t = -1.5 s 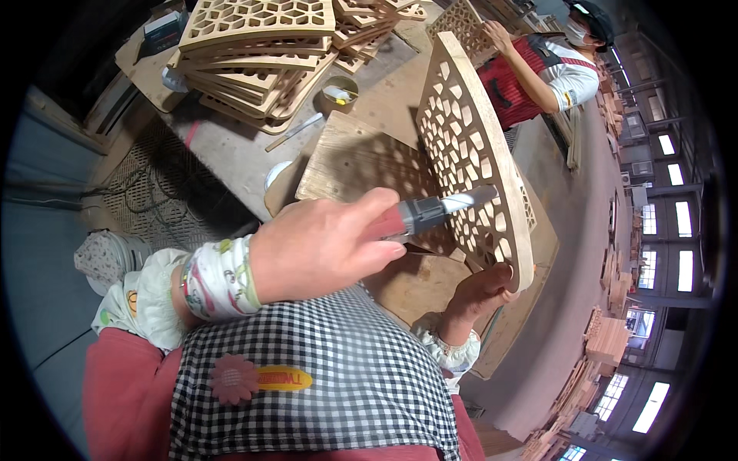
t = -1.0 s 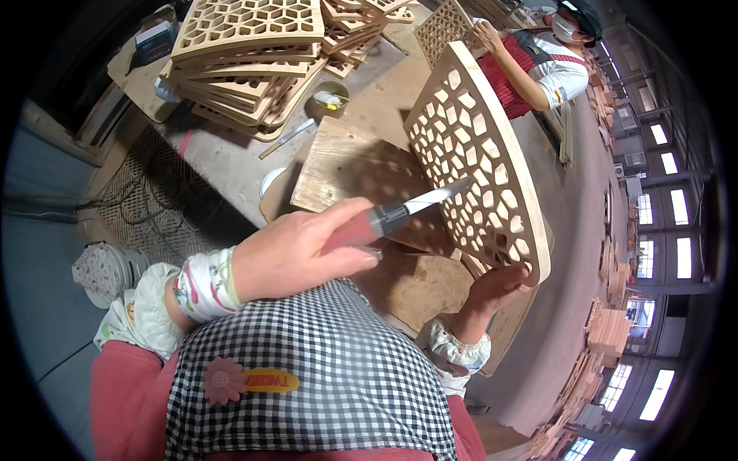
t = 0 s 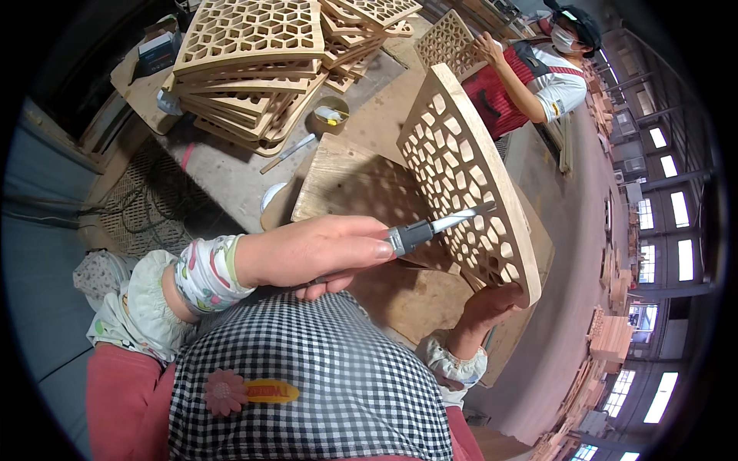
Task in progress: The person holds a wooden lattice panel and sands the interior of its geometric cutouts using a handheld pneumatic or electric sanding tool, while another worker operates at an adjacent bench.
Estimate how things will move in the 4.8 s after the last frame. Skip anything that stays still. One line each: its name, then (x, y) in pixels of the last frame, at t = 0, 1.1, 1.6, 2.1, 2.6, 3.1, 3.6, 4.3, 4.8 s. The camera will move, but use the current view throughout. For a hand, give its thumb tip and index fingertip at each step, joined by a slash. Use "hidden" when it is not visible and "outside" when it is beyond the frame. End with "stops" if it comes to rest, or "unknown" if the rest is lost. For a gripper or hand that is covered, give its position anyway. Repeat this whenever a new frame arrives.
red and black handheld sanding tool: (390, 242) (392, 210) (388, 204) (359, 206) (370, 190) (365, 193) (341, 225) (359, 210) (375, 175)
left hand: (383, 248)/(386, 257) (379, 246)/(379, 198) (383, 226)/(373, 186) (356, 231)/(348, 196) (369, 212)/(355, 184) (366, 212)/(353, 189) (338, 247)/(337, 213) (357, 233)/(352, 195) (374, 195)/(363, 167)
right hand: (511, 289)/(515, 265) (522, 291)/(512, 259) (524, 295)/(518, 264) (531, 291)/(537, 261) (531, 293)/(538, 265) (535, 290)/(540, 262) (537, 299)/(538, 264) (534, 290)/(533, 262) (525, 296)/(512, 264)

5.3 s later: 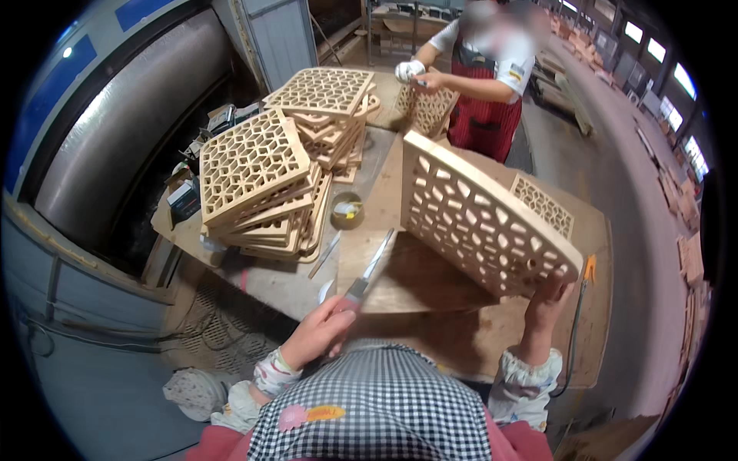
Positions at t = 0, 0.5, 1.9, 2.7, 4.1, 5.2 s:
wooden lattice panel: (479, 221) (473, 216) (404, 233) (474, 205) (456, 220) (456, 205)
red and black handheld sanding tool: (351, 300) (364, 319) (389, 326) (346, 333) (393, 318) (389, 339)
left hand: (352, 316)/(357, 303) (357, 338)/(364, 314) (379, 353)/(380, 311) (343, 346)/(352, 331) (383, 334)/(397, 315) (374, 356)/(393, 335)
right hand: (554, 272)/(561, 252) (530, 273)/(547, 259) (450, 285)/(462, 273) (507, 273)/(515, 253) (530, 274)/(535, 264) (515, 255)/(518, 248)

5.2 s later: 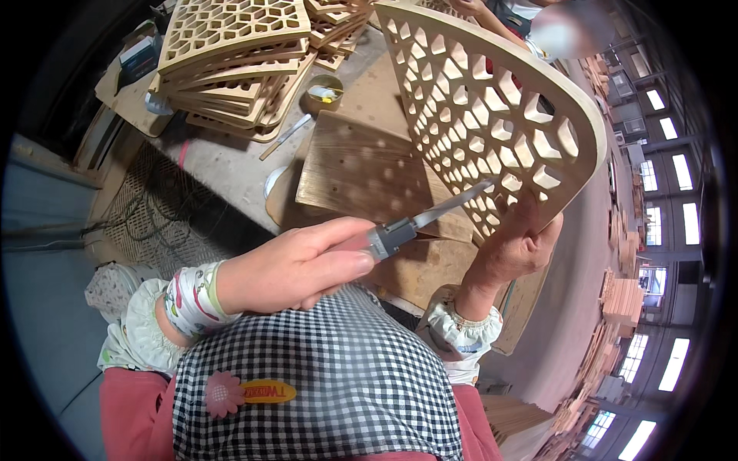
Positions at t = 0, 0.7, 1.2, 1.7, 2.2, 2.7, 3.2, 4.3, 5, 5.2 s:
wooden lattice panel: (484, 121) (459, 104) (436, 101) (417, 106) (485, 127) (489, 142) (449, 132) (453, 140) (445, 135) (441, 134)
red and black handheld sanding tool: (375, 244) (364, 242) (372, 234) (381, 221) (293, 235) (305, 227) (328, 190) (360, 165) (316, 178) (316, 171)
left hand: (359, 262)/(375, 240) (350, 262)/(365, 235) (350, 255)/(363, 231) (364, 245)/(371, 242) (283, 250)/(301, 228) (292, 255)/(310, 215) (317, 220)/(325, 176) (353, 167)/(365, 177) (310, 190)/(318, 168) (316, 186)/(314, 159)
right hand: (528, 194)/(532, 189) (506, 182)/(512, 172) (478, 170)/(490, 175) (466, 174)/(480, 175) (542, 188)/(551, 186) (542, 195)/(556, 202) (487, 135)/(508, 140) (481, 133)/(505, 141) (479, 133)/(501, 141) (470, 138)/(497, 145)

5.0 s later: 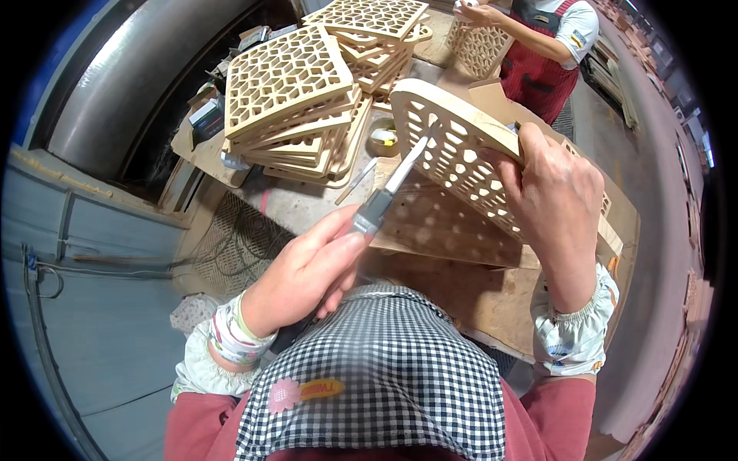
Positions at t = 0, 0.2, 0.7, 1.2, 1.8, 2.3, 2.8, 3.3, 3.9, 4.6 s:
red and black handheld sanding tool: (364, 225) (365, 218) (371, 215) (383, 214) (383, 218) (365, 243) (405, 236) (407, 234) (403, 236) (375, 236)
left hand: (356, 236)/(369, 215) (361, 232)/(366, 206) (365, 232)/(372, 208) (380, 224)/(387, 209) (378, 229)/(386, 220) (365, 252)/(373, 244) (403, 244)/(408, 236) (407, 240)/(409, 230) (393, 250)/(404, 230) (376, 247)/(381, 222)

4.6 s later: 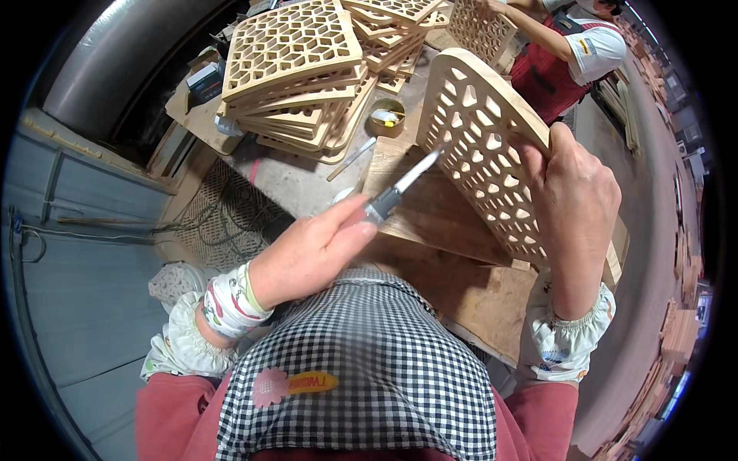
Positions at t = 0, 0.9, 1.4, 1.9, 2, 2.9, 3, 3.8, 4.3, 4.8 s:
wooden lattice panel: (498, 161) (516, 161) (517, 177) (507, 174) (507, 175) (508, 180) (508, 181) (505, 182) (500, 176) (492, 173)
red and black handheld sanding tool: (371, 214) (384, 178) (385, 206) (381, 215) (387, 225) (410, 224) (408, 235) (430, 221) (433, 228) (420, 226)
left hand: (371, 226)/(379, 201) (375, 182)/(382, 194) (380, 222)/(384, 190) (377, 228)/(385, 200) (385, 238)/(393, 210) (411, 230)/(418, 223) (406, 241)/(416, 234) (429, 222)/(432, 235) (426, 227)/(431, 244) (411, 222)/(424, 233)
right hand: (531, 151)/(558, 159) (514, 153)/(543, 166) (546, 206)/(545, 191) (548, 203)/(540, 191) (550, 199)/(540, 190) (553, 192)/(541, 187) (556, 188)/(543, 184) (557, 187)/(546, 187) (553, 184)/(541, 182) (534, 185)/(531, 181)

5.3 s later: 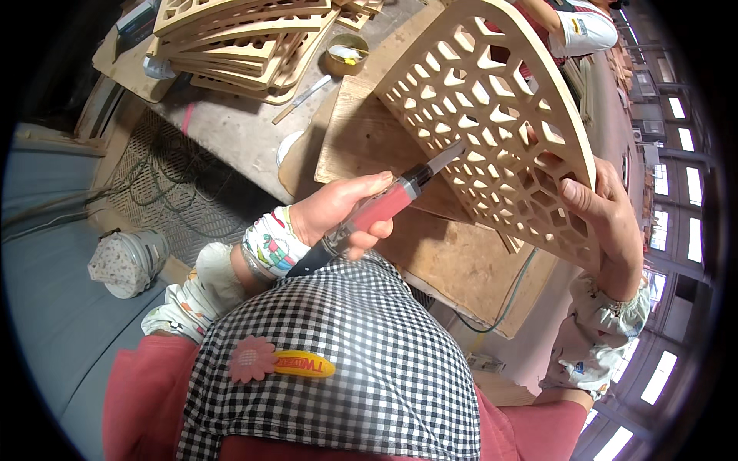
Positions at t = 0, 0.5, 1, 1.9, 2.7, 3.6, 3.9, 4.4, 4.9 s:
wooden lattice panel: (490, 129) (509, 139) (526, 158) (535, 162) (515, 147) (519, 152) (521, 152) (525, 152) (529, 155)
red and black handheld sanding tool: (398, 194) (373, 195) (400, 178) (403, 176) (385, 193) (408, 201) (406, 204) (405, 193) (407, 193)
left hand: (381, 176)/(406, 205) (374, 217)/(370, 195) (390, 198)/(379, 176) (400, 195)/(388, 170) (386, 218)/(372, 195) (416, 213)/(401, 222) (413, 214)/(397, 225) (417, 203)/(399, 210) (423, 203)/(406, 200)
right hand: (561, 184)/(539, 163) (569, 154)/(543, 147) (571, 173)/(543, 155) (573, 178)/(543, 146) (576, 183)/(548, 155) (566, 182)/(541, 164) (573, 184)/(547, 164) (584, 177)/(552, 157) (586, 165)/(572, 171)

